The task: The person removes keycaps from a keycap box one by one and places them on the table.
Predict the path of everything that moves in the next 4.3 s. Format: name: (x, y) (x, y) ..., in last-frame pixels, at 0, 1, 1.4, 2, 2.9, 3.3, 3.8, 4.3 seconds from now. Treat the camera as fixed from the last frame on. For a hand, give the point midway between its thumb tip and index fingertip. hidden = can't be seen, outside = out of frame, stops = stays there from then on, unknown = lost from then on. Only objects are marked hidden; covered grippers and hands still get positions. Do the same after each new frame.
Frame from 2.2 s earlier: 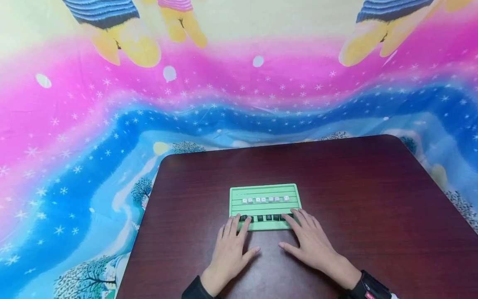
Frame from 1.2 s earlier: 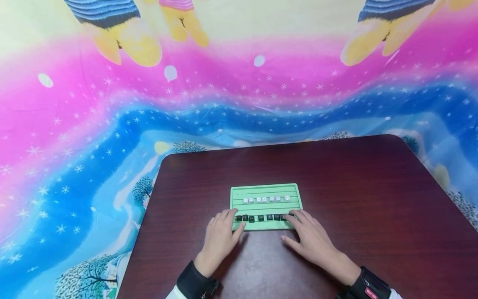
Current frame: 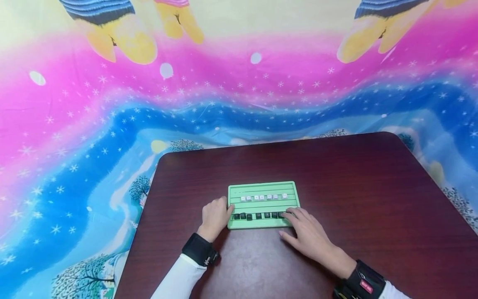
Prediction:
black keycap: hidden (288, 212) (288, 212) (288, 208) (288, 207) (282, 207) (270, 212) (255, 220)
right hand: (283, 224) (287, 214) (289, 209) (289, 208) (288, 209) (282, 208) (270, 214) (255, 224)

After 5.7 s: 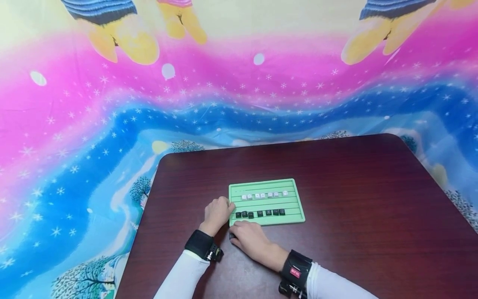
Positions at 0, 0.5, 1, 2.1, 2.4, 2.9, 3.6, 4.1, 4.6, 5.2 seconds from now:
right hand: (232, 238) (232, 239) (233, 237) (249, 224) (253, 220) (261, 215) (276, 208) (282, 206) (285, 209) (285, 212)

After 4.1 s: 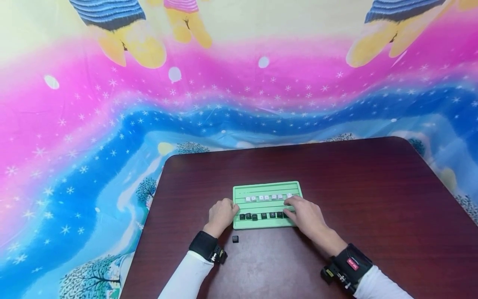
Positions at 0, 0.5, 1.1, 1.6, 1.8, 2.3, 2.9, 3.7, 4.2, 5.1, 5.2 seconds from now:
black keycap: (285, 215) (285, 215) (287, 214) (287, 213) (286, 213) (285, 213) (283, 212) (277, 214) (269, 218) (258, 227) (256, 228)
right hand: (286, 208) (290, 212) (289, 214) (289, 216) (289, 216) (288, 215) (286, 213) (279, 217) (271, 220) (260, 230) (259, 230)

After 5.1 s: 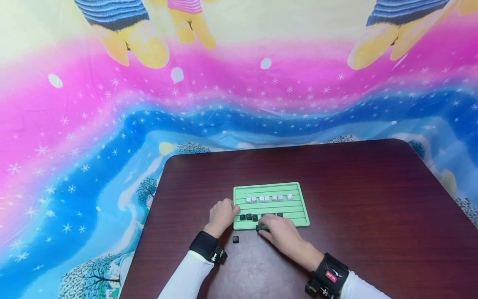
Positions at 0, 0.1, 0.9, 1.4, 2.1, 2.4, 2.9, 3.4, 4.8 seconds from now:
black keycap: (258, 228) (257, 228) (247, 235) (243, 237) stops
right hand: (260, 230) (259, 231) (250, 237) (246, 239) (245, 241) (245, 242) (244, 241) (245, 235) (269, 213)

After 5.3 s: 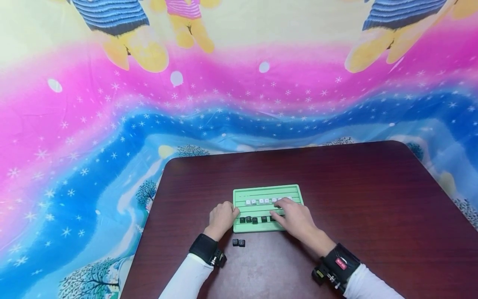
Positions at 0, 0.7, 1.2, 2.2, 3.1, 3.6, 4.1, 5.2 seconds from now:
black keycap: (280, 218) (280, 218) (280, 218) (281, 216) (280, 214) (276, 217) (270, 220) (256, 234)
right hand: (275, 211) (280, 213) (281, 216) (280, 219) (280, 216) (276, 220) (270, 223) (256, 236)

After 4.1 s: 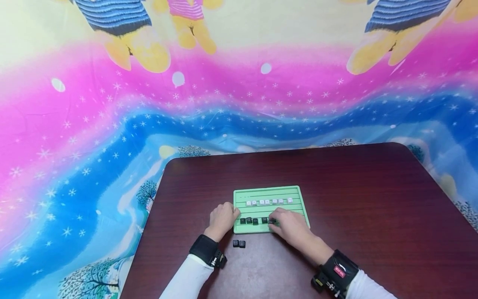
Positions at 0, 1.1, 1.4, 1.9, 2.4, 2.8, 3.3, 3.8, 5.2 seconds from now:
black keycap: (271, 221) (256, 235) (253, 240) (249, 243) stops
right hand: (271, 224) (256, 237) (254, 243) (250, 246) (249, 247) (249, 244) (251, 239) (255, 235) (269, 222)

